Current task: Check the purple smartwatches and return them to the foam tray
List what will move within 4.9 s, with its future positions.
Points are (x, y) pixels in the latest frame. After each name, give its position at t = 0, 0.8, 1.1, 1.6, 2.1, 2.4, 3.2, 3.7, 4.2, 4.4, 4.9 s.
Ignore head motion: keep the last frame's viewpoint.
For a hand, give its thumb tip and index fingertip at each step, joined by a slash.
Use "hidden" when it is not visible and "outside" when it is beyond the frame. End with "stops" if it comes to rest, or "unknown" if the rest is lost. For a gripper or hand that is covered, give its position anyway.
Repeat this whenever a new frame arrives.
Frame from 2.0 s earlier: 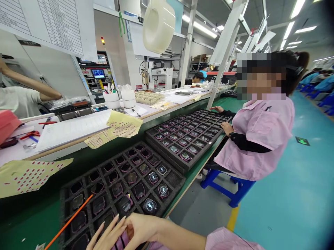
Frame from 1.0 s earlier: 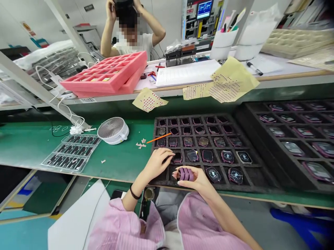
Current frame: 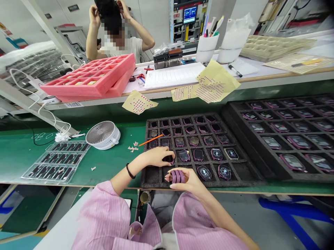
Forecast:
orange stick tool: (151, 140) (151, 140) (151, 140) (151, 140) (151, 140) (151, 140) (156, 139) (149, 138) (134, 161) (138, 160) (149, 159)
stack of purple smartwatches: (177, 177) (178, 177) (181, 174) (180, 176) (176, 173) (169, 173) hidden hidden hidden hidden hidden
left hand: (171, 165)/(174, 159) (169, 162)/(172, 154) (171, 168)/(174, 155) (177, 181)/(188, 172) (174, 178)/(182, 165) (170, 179)/(175, 165) (153, 146)/(156, 141) (146, 142)/(149, 141) (134, 164)/(137, 164) (136, 163)/(139, 164) (147, 161)/(152, 166)
right hand: (170, 188)/(169, 173) (171, 189)/(169, 173) (174, 181)/(171, 169) (175, 180)/(173, 171) (189, 162)/(182, 155) (184, 167)/(180, 160) (170, 189)/(165, 172) (170, 181)/(164, 166) (149, 159)/(153, 156) (149, 160)/(150, 155) (149, 147)/(151, 148)

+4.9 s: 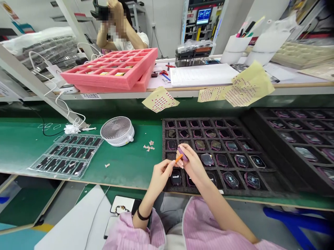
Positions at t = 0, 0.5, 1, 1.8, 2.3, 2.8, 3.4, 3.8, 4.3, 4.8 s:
orange stick tool: (177, 160) (178, 159) (183, 159) (146, 147) (149, 146) (172, 151) (190, 160) (189, 160) (180, 156) (153, 147)
purple smartwatch: (183, 153) (186, 154) (189, 155) (194, 145) (174, 158) stops
left hand: (175, 161)/(178, 168) (176, 161)/(178, 169) (180, 162)/(182, 169) (154, 148)/(155, 159) (150, 147)/(150, 151) (170, 153)/(174, 153) (186, 161)/(189, 170) (187, 161)/(188, 172) (186, 155)/(182, 163) (154, 148)/(153, 152)
right hand: (180, 147)/(180, 148) (182, 146)/(183, 151) (185, 146)/(186, 152) (186, 144)/(187, 141) (185, 151)/(188, 151) (183, 158)/(185, 157) (192, 147)/(192, 150) (191, 148)/(189, 152) (187, 148)/(187, 151) (187, 154)/(186, 154)

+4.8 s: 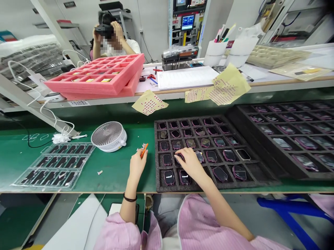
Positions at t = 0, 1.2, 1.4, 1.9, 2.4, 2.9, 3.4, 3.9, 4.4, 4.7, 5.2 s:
orange stick tool: (144, 150) (190, 156) (189, 155) (190, 156) (188, 154) (172, 153) (140, 149) (139, 150) (159, 149) (191, 156) (194, 156)
purple smartwatch: (199, 157) (194, 148) (195, 150) (194, 152) (193, 154) (190, 152) (193, 153) (195, 156) stops
purple smartwatch: (211, 156) (211, 156) (211, 156) (211, 156) (211, 156) (211, 156) (211, 156) (211, 156) (209, 154) (200, 151) (199, 152)
left hand: (146, 151)/(145, 154) (188, 158)/(189, 168) (187, 157)/(188, 167) (189, 157)/(186, 169) (186, 155)/(184, 167) (178, 152)/(176, 159) (143, 149)/(143, 154) (141, 149)/(141, 152) (159, 151)/(161, 152) (188, 158)/(190, 164) (192, 158)/(193, 168)
right hand: (178, 153)/(177, 154) (195, 143)/(194, 153) (194, 143)/(197, 159) (191, 143)/(192, 155) (189, 145)/(192, 158) (192, 147)/(189, 150) (191, 152)/(193, 150) (205, 152)/(204, 151) (204, 149)/(208, 150) (199, 144)/(198, 144) (196, 144)/(196, 146)

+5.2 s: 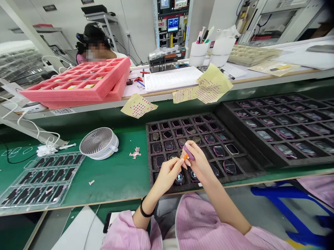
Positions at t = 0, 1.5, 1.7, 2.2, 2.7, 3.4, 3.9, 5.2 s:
orange stick tool: (185, 157) (156, 156) (175, 160) (179, 161) (188, 153) (219, 160) (220, 160) (137, 154)
purple smartwatch: (188, 153) (203, 154) stops
purple smartwatch: (219, 151) (219, 151) (219, 151) (222, 150) (220, 149) (230, 157) (226, 157) (219, 150)
left hand: (183, 159)/(185, 169) (160, 157)/(158, 159) (179, 164)/(176, 164) (191, 161)/(192, 156) (188, 155)/(190, 155) (216, 162)/(216, 174) (221, 161)/(217, 174) (142, 152)/(138, 153)
right hand: (185, 145)/(186, 147) (201, 149)/(200, 151) (218, 145)/(221, 147) (215, 147)/(218, 147) (215, 151)/(214, 148) (222, 147)/(220, 151) (219, 149)/(214, 148) (227, 141)/(225, 143)

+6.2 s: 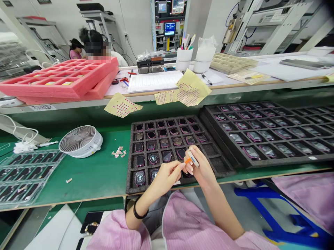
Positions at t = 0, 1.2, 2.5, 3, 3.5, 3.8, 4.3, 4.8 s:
orange stick tool: (187, 161) (139, 154) (160, 165) (187, 166) (185, 165) (185, 161) (131, 153) (135, 152)
silver-edged smartwatch: (193, 159) (210, 145) (208, 150) stops
purple smartwatch: (204, 167) (204, 167) (202, 167) (191, 162) (190, 162) (188, 162) (206, 161) (205, 163)
left hand: (185, 164)/(186, 175) (144, 153)/(143, 161) (162, 164)/(165, 165) (183, 168)/(186, 178) (183, 168)/(183, 180) (183, 165)/(182, 176) (137, 153)/(136, 160) (134, 155)/(135, 156)
right hand: (190, 149)/(190, 153) (206, 141)/(209, 142) (196, 164)/(202, 166) (188, 152)/(189, 155) (186, 153)/(186, 157) (184, 153)/(184, 156) (201, 156)/(202, 157) (183, 167)/(188, 167)

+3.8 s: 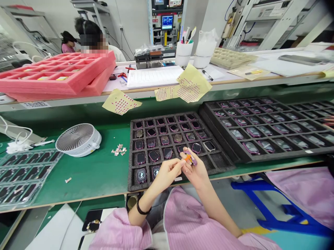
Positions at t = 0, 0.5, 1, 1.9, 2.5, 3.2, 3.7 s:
orange stick tool: (187, 158) (132, 151) (136, 150) (182, 166) (181, 164) (118, 153) (138, 163)
purple smartwatch: (190, 158) (207, 157) (206, 159) (204, 163) stops
purple smartwatch: (189, 167) (189, 167) (189, 166) (187, 161) (184, 161) (188, 167) (190, 165)
left hand: (186, 162)/(184, 173) (138, 151)/(137, 158) (135, 153)/(136, 154) (180, 167)/(184, 178) (179, 165)/(180, 177) (121, 152)/(121, 157) (141, 161)/(143, 162)
right hand: (187, 150)/(186, 153) (202, 153)/(203, 154) (185, 164)/(189, 164) (183, 153)/(185, 156) (180, 154)/(179, 157) (180, 165)/(181, 165) (167, 169)/(171, 167)

